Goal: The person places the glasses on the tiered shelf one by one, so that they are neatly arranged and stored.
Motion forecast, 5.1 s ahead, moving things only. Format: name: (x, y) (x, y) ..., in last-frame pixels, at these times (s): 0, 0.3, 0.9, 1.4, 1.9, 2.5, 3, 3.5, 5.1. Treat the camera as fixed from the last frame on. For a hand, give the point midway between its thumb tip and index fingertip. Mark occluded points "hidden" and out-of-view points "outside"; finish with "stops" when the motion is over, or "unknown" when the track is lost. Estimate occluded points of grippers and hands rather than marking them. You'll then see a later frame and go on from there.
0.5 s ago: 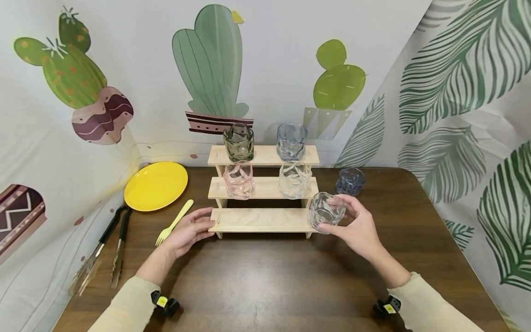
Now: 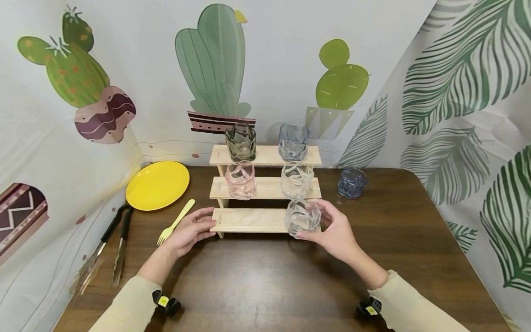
clear grayish faceted glass: (303, 219) (284, 220) (258, 218) (244, 215) (240, 215) stops
right hand: (304, 219) (286, 222) (259, 217) (247, 215) (244, 216) (252, 218) (292, 223) (342, 204) (354, 179)

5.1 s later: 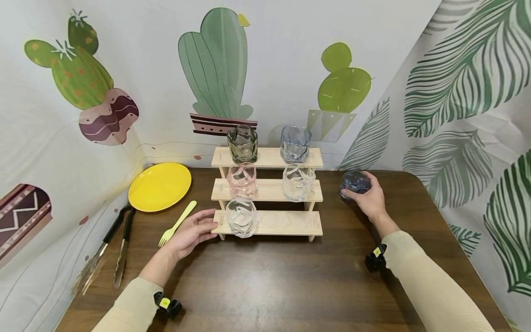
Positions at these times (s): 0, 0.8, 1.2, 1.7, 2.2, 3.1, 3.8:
dark blue faceted glass: (354, 185) (356, 187) (357, 191) (352, 199) (338, 211) (305, 220) hidden
right hand: (356, 181) (356, 183) (357, 187) (352, 195) (337, 208) (303, 220) unknown

